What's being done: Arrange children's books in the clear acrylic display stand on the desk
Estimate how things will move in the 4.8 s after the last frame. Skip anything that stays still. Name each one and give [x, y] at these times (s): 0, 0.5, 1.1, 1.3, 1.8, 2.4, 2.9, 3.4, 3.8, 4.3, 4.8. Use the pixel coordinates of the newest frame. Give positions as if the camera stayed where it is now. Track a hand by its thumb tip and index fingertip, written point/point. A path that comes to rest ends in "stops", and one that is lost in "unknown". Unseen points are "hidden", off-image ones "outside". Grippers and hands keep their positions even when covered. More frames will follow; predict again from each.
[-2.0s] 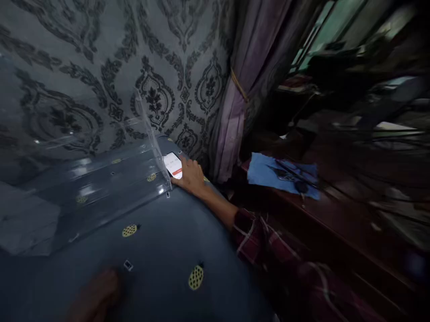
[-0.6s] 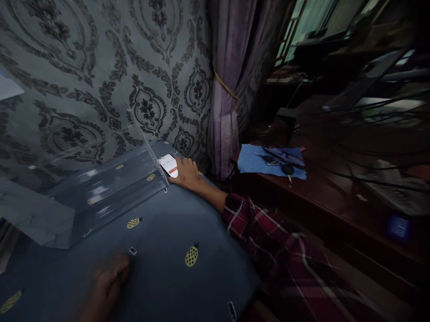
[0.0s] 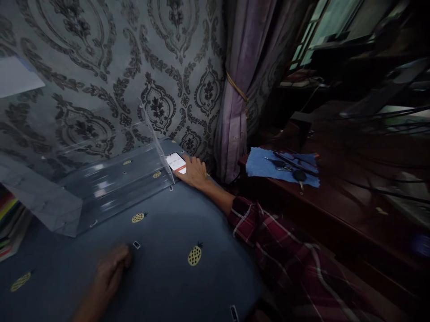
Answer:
left hand: [123, 254]/[123, 270] [120, 251]/[118, 268] [117, 261]/[115, 272] [113, 264]/[117, 272] [121, 254]/[125, 260] [129, 245]/[135, 247] [127, 243]/[136, 244] [127, 243]/[137, 244] [131, 247]/[138, 250] [94, 244]/[102, 246] outside
right hand: [174, 170]/[184, 155] [156, 224]/[158, 225] [213, 224]/[207, 224] [220, 227]/[214, 225] [220, 221]/[216, 219] [219, 219]/[217, 220] [217, 221]/[215, 223] [218, 222]/[216, 223] [219, 226]/[218, 224] [135, 240]/[144, 243] [120, 271]/[129, 278]

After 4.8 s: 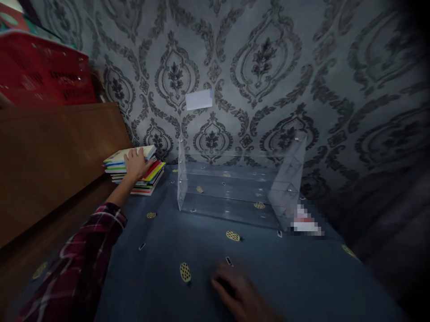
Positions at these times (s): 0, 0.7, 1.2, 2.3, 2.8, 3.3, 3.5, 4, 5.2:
cream paperback book: [132, 154] [136, 155] [133, 156] [136, 152] [136, 152] [135, 151] [135, 153] [129, 165] [131, 179]
left hand: [150, 160]/[142, 150] [151, 161]/[148, 158] [141, 165]/[140, 160] [146, 180]/[126, 180] [137, 173]/[127, 169] [139, 160]/[136, 160] [132, 167]/[132, 163] [123, 188]/[123, 175] [138, 199]/[136, 180]

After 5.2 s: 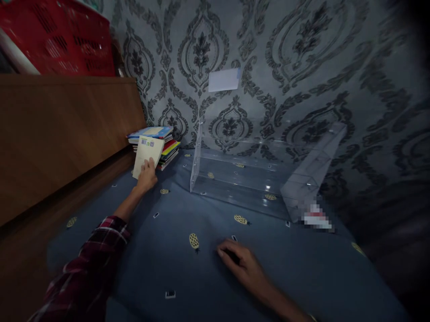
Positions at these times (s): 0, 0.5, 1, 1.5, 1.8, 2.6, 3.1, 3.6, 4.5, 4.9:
cream paperback book: [148, 157] [160, 173] [160, 183] [160, 185] [158, 193] [155, 198] stops
left hand: [153, 176]/[151, 158] [148, 189]/[160, 175] [146, 196]/[158, 188] [159, 181]/[158, 173] [155, 188]/[155, 180] [121, 195]/[119, 191] [99, 203]/[93, 207] [122, 202]/[120, 199] [183, 278]/[203, 271] [172, 214]/[176, 201]
right hand: [216, 247]/[217, 259] [217, 248]/[217, 260] [217, 249]/[216, 260] [217, 249]/[215, 258] [230, 244]/[224, 243] [173, 275]/[169, 256] [164, 233]/[168, 213] [111, 304]/[111, 278] [311, 262]/[329, 254] [352, 293]/[373, 286]

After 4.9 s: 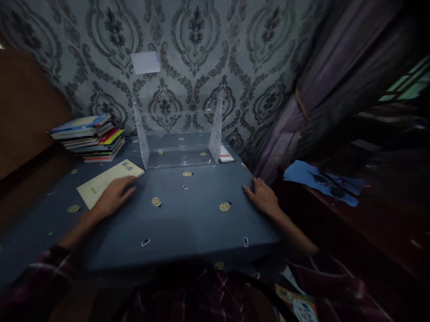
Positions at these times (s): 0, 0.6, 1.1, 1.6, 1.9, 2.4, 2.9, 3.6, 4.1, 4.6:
cream paperback book: [111, 182] [120, 192] [148, 205] [178, 202] [175, 202] [179, 202] [178, 204] [176, 204] [176, 204] [181, 203]
left hand: [134, 190]/[136, 180] [114, 187]/[113, 180] [143, 199]/[143, 189] [173, 195]/[174, 187] [163, 188]/[165, 186] [160, 188]/[164, 186] [161, 190]/[167, 186] stops
right hand: [244, 186]/[251, 180] [204, 190]/[201, 181] [185, 196]/[180, 188] [188, 194]/[185, 185] [190, 196]/[187, 187] [204, 186]/[198, 180] [210, 180]/[208, 182] [220, 162]/[234, 151] [221, 160]/[233, 152] [217, 176]/[219, 166]

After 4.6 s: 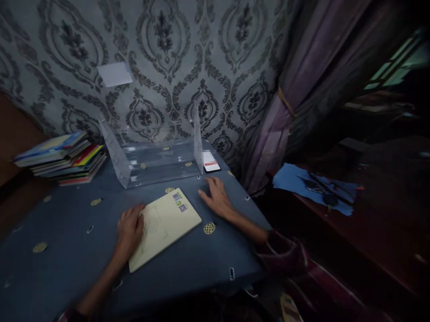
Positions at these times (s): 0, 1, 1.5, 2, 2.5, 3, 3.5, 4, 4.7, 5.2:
cream paperback book: [163, 224] [177, 228] [175, 229] [172, 229] [171, 225] [180, 220] stops
left hand: [140, 214]/[146, 206] [116, 215]/[117, 206] [33, 243]/[29, 243] [116, 195]/[119, 192] [155, 206]/[158, 203] [156, 202]/[160, 198] [159, 202]/[163, 197] [158, 203]/[164, 196] [189, 205]/[196, 196] [189, 212]/[198, 204]
right hand: [200, 189]/[203, 177] [199, 205]/[192, 196] [199, 208]/[194, 199] [198, 208]/[196, 201] [190, 198]/[183, 190] [183, 200]/[177, 192] [168, 208]/[164, 195] [193, 192]/[187, 186] [197, 187]/[189, 181] [197, 189]/[189, 184]

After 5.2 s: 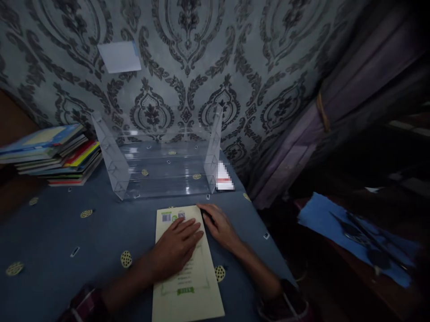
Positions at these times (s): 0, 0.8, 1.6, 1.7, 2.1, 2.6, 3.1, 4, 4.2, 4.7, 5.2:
left hand: [193, 244]/[204, 234] [193, 238]/[202, 232] [192, 237]/[201, 231] [192, 238]/[201, 231] [191, 237]/[201, 230] [198, 277]/[215, 274] [228, 315]/[231, 306] [210, 321]/[216, 286] [200, 321]/[217, 301] [174, 313]/[179, 271] [169, 302]/[166, 258]
right hand: [204, 214]/[195, 206] [200, 212]/[193, 204] [198, 210]/[191, 204] [197, 209]/[191, 204] [199, 207]/[191, 202] [194, 210]/[189, 204] [195, 208]/[189, 204] [196, 204]/[192, 202] [196, 205]/[192, 203] [196, 221]/[191, 213] outside/[160, 306]

